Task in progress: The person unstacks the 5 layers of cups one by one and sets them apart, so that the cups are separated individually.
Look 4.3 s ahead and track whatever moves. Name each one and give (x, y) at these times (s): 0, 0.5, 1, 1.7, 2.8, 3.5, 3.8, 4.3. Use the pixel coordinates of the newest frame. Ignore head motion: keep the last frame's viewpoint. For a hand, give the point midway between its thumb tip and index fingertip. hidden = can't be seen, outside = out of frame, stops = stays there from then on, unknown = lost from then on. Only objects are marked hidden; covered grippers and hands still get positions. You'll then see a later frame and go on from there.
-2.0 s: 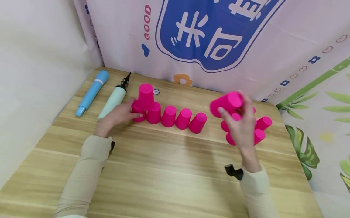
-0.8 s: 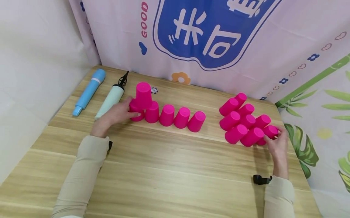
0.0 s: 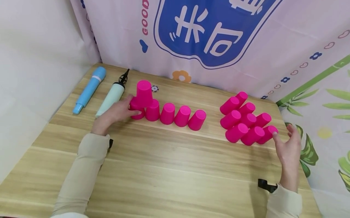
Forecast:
pink plastic cup: (144, 93) (144, 93) (144, 94) (160, 97) (278, 145) (272, 146) (280, 146) (280, 146)
right hand: (274, 127) (196, 105) (140, 87) (155, 94) (277, 140) (276, 139) (280, 131) (204, 114)

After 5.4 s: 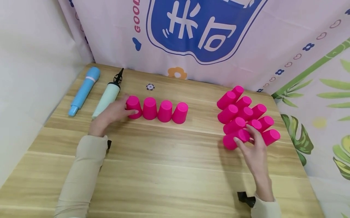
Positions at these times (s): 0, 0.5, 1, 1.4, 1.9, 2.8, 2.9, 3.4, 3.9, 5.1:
pink plastic cup: (236, 139) (257, 144) (257, 144) (269, 149) stops
pink plastic cup: (180, 113) (180, 113) (180, 113) (180, 113) (180, 114) (215, 114) (218, 112) (215, 111) (213, 110) (215, 108)
pink plastic cup: (165, 111) (165, 111) (165, 111) (165, 111) (165, 111) (165, 111) (165, 111) (165, 111) (165, 111) (191, 117)
right hand: (236, 132) (257, 136) (258, 136) (233, 119) (175, 110) (211, 107) (212, 106) (210, 103) (208, 100) (185, 109)

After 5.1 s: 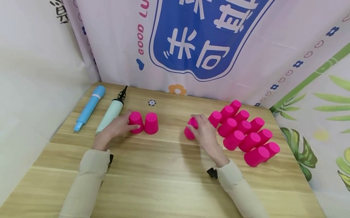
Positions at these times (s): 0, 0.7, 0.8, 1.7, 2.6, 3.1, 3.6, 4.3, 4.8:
pink plastic cup: (191, 129) (214, 134) (214, 134) (218, 132) stops
pink plastic cup: (151, 123) (151, 123) (151, 123) (151, 123) (187, 132) (236, 150) (239, 152) stops
pink plastic cup: (136, 122) (136, 122) (136, 122) (136, 122) (136, 122) (138, 122) (138, 123) (203, 140) (223, 147)
left hand: (133, 120) (133, 120) (133, 120) (133, 120) (135, 120) (135, 120) (136, 119) (201, 138) (220, 145)
right hand: (184, 121) (210, 125) (210, 125) (161, 119) (180, 126) (231, 141) (237, 144) stops

